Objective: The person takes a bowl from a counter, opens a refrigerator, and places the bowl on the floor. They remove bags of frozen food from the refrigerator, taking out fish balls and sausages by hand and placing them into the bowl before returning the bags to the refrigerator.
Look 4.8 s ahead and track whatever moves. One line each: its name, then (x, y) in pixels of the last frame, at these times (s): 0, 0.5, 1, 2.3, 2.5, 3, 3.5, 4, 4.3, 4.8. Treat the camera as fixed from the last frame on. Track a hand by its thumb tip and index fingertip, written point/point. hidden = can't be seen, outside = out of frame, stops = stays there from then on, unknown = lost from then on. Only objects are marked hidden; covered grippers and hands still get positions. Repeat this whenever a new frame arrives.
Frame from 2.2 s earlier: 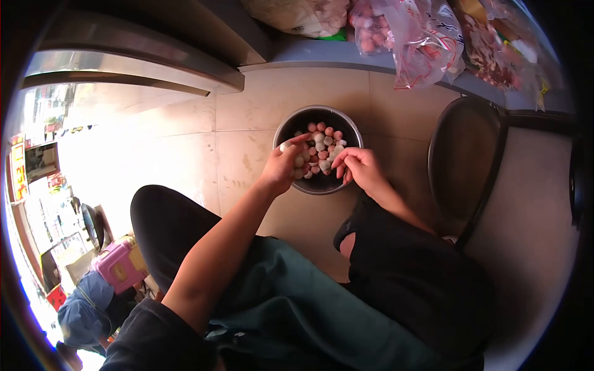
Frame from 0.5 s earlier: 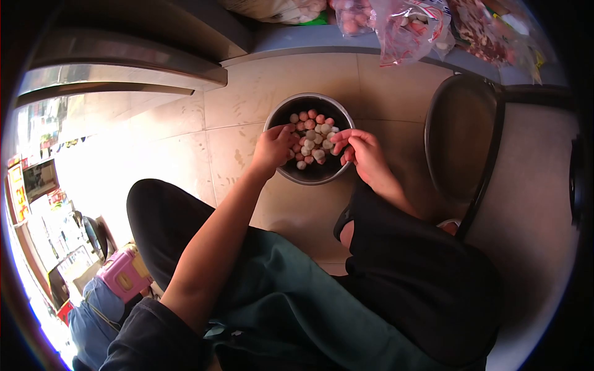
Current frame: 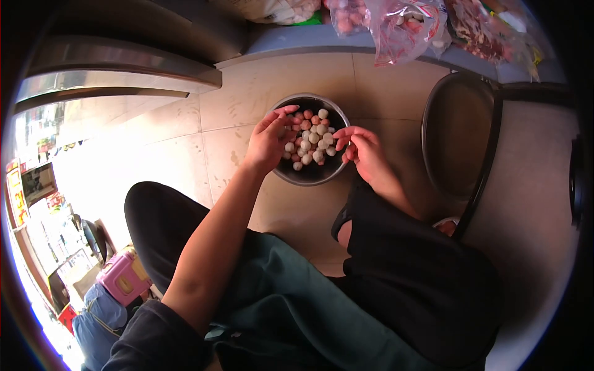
clear bag of white fish balls: (407, 30) (407, 30) outside outside outside outside outside outside outside outside
left hand: (282, 116)/(293, 109) (384, 37)/(391, 22) (457, 42)/(459, 40) (402, 0)/(413, 3) (416, 12)/(425, 17) (396, 18)/(404, 12) (402, 17)/(399, 12) (416, 23)/(436, 16) (304, 142)/(322, 127) outside
right hand: (351, 138)/(337, 136) (386, 119)/(379, 114) (417, 95)/(411, 86) (438, 42)/(446, 33) (435, 40)/(444, 37) (438, 42)/(445, 37) (427, 93)/(443, 73) (394, 136)/(392, 120) (409, 115)/(406, 103) (388, 16)/outside

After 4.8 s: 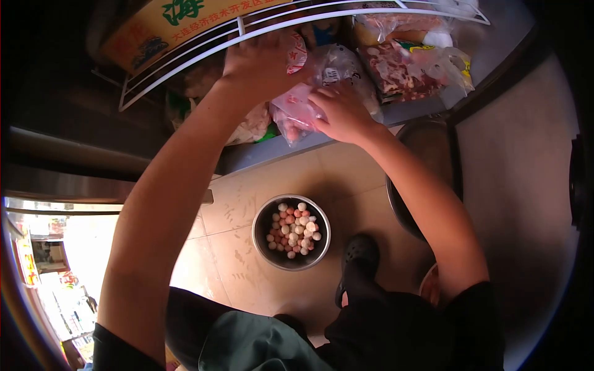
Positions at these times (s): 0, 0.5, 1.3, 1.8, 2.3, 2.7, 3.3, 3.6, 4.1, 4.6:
clear bag of white fish balls: (339, 79) (348, 98) stops
clear bag with pink-red print: (288, 56) (291, 87) (298, 88) (298, 87) (297, 101) (299, 70) (294, 93) stops
orange sausage bag: hidden hidden hidden hidden (318, 36) (380, 94) (392, 176) (358, 191) (355, 216) (357, 234)
left hand: (306, 80)/(292, 44) (334, 130)/(325, 103) (329, 137)/(327, 105) (329, 136)/(324, 104) (328, 139)/(329, 114) (340, 112)/(345, 90) (239, 199)/(241, 186) (250, 191)/(255, 175) (315, 168)/(328, 154) (307, 234)/(311, 228)
right hand: (320, 114)/(312, 93) (318, 84)/(308, 79) (287, 12)/(294, 5) outside (328, 33)/(313, 25) (475, 116)/(449, 64) (519, 176)/(504, 128) (466, 198)/(455, 145) (405, 249)/(404, 241) (402, 263)/(410, 259)

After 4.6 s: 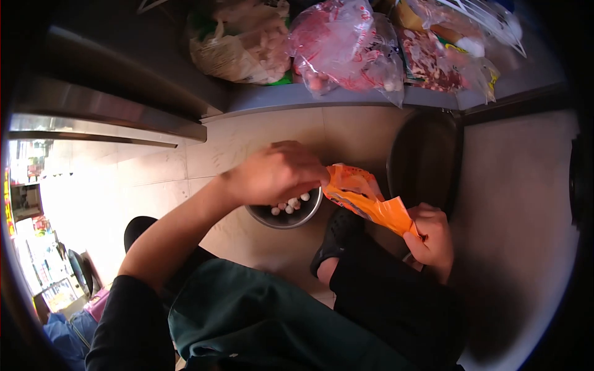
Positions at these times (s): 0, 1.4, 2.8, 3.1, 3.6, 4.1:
orange sausage bag: (369, 198) (381, 190) (378, 189) (389, 189) (379, 186) (373, 186)
bunch of frozen sausages: hidden hidden hidden hidden (268, 170) (297, 219)
left hand: (319, 187)/(324, 181) (369, 180)/(367, 177) (363, 177)/(361, 176) (370, 182)/(371, 179) (256, 165)/(261, 152) (295, 165)/(300, 152)
right hand: (405, 237)/(412, 234) (419, 194)/(419, 196) (412, 183)/(409, 180) (422, 182)/(418, 178) (426, 185)/(422, 179) (423, 191)/(419, 181)

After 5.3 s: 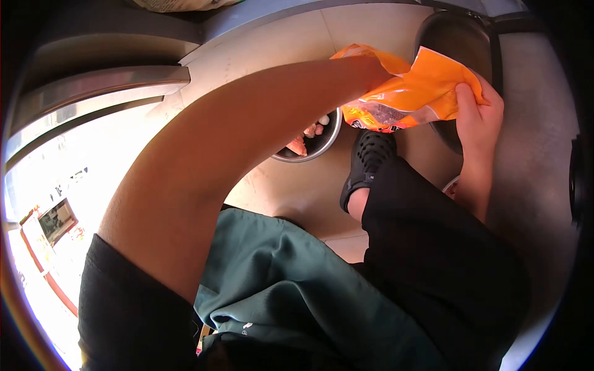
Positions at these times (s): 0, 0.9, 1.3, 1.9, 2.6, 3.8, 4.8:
orange sausage bag: (408, 93) (430, 90) (418, 82) (413, 83) (420, 87) (432, 87) (405, 88)
bunch of frozen sausages: hidden hidden (268, 45) (292, 89) (292, 89) hidden hidden
left hand: (403, 92)/(410, 88) (399, 81)/(407, 73) (241, 68)/(250, 22) (272, 97)/(276, 79) (379, 90)/(380, 80) (363, 102)/(377, 89) (263, 110)/(266, 89)
right hand: (460, 82)/(454, 70) (471, 82)/(464, 71) (475, 86)/(468, 73) (476, 90)/(470, 76) (469, 113)/(464, 108) (465, 97)/(462, 96) (469, 100)/(464, 88)

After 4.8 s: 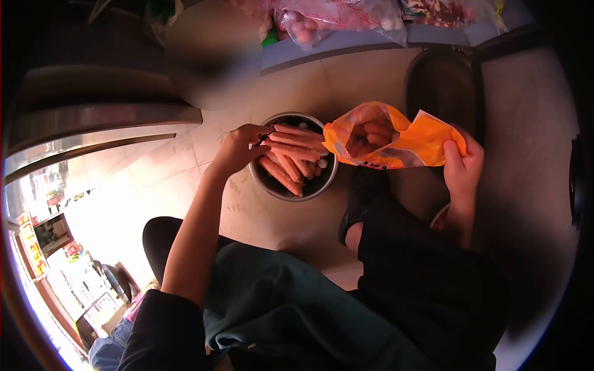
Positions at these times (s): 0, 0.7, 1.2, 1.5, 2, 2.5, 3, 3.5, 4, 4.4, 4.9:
clear bag with pink-red print: (306, 11) (306, 11) outside outside outside stops
orange sausage bag: (392, 139) (358, 138) (428, 99) (427, 17) outside outside outside stops
clear bag with blue and red print: hidden hidden hidden hidden hidden hidden hidden outside outside (348, 10) (394, 52)
left hand: (270, 154)/(272, 134) (348, 140)/(342, 121) outside (347, 39)/(337, 9) (327, 84)/(330, 37) (274, 41)/(279, 6) (214, 155)/(210, 123) (208, 172)/(201, 146) (222, 112)/(221, 89) outside outside
right hand: (448, 140)/(444, 129) (350, 137)/(346, 112) (458, 95)/(448, 78) (496, 16)/outside outside outside (170, 2)/outside outside (400, 20)/(388, 7) (408, 68)/(390, 50) (426, 171)/(421, 113)

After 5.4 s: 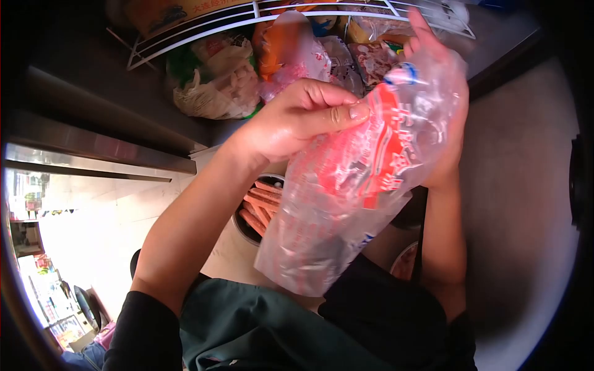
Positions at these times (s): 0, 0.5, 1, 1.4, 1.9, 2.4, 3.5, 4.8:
clear bag with blue and red print: (357, 176) (327, 148) (328, 136) (314, 148) (283, 166) (267, 175) (290, 165) (289, 169)
handful of white oblong fish cakes: hidden hidden hidden hidden hidden hidden (248, 190) (265, 218)
left hand: (360, 110)/(370, 116) (172, 157)/(177, 143) (276, 144)/(258, 124) (272, 136)/(282, 137) (225, 161)/(222, 151) (185, 155)/(185, 147) (253, 197)/(256, 181) (308, 180)/(310, 165)
right hand: (381, 110)/(435, 39) (443, 67)/(448, 66) (399, 102)/(389, 85) (359, 124)/(358, 112) (316, 152)/(313, 148) (317, 169)/(319, 167) (334, 140)/(336, 139) (317, 149)/(317, 147)

